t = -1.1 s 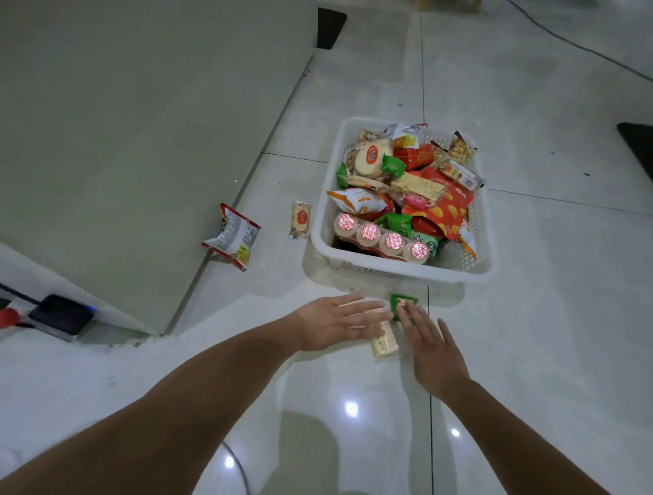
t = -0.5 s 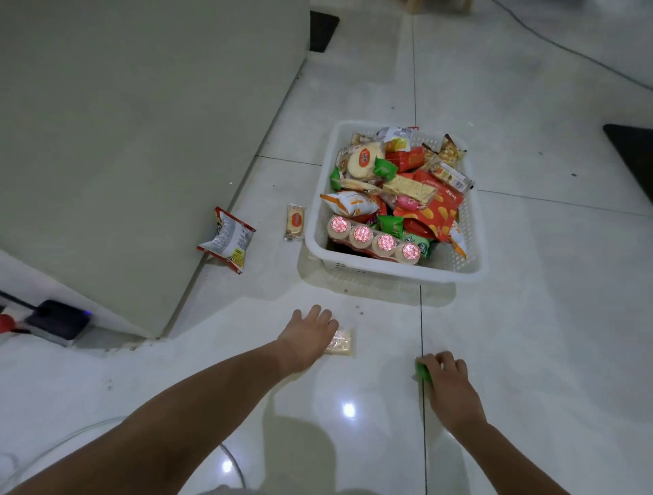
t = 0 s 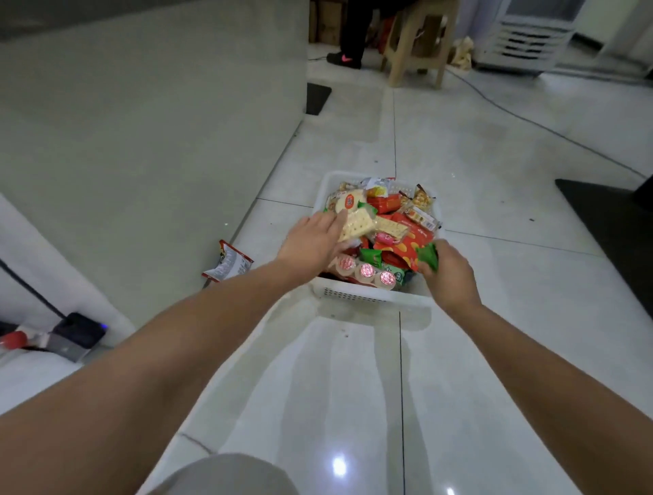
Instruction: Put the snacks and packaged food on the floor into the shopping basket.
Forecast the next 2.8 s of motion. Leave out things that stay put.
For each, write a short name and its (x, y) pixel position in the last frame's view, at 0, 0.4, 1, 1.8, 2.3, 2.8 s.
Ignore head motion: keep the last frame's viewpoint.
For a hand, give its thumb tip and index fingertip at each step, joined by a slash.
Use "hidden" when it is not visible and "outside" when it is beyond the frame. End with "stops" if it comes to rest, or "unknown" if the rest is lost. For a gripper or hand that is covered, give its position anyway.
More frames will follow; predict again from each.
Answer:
pale rectangular cracker pack: (356, 225) (374, 233) stops
white snack bag with red edges: (229, 264) (229, 264) (229, 264) (231, 275) (236, 268) (329, 182)
small rice cracker packet with red label: (289, 254) (289, 254) (289, 254) (285, 261) (279, 263) (398, 192)
left hand: (350, 239)/(345, 202) (305, 270)/(298, 227) (242, 173)/(227, 120) (233, 277)/(235, 257) (235, 276)/(238, 255) (336, 182)/(312, 177)
right hand: (420, 262)/(427, 244) (400, 273)/(424, 238) (360, 142)/(377, 119) (283, 257)/(269, 238) (281, 247)/(275, 241) (395, 180)/(409, 194)

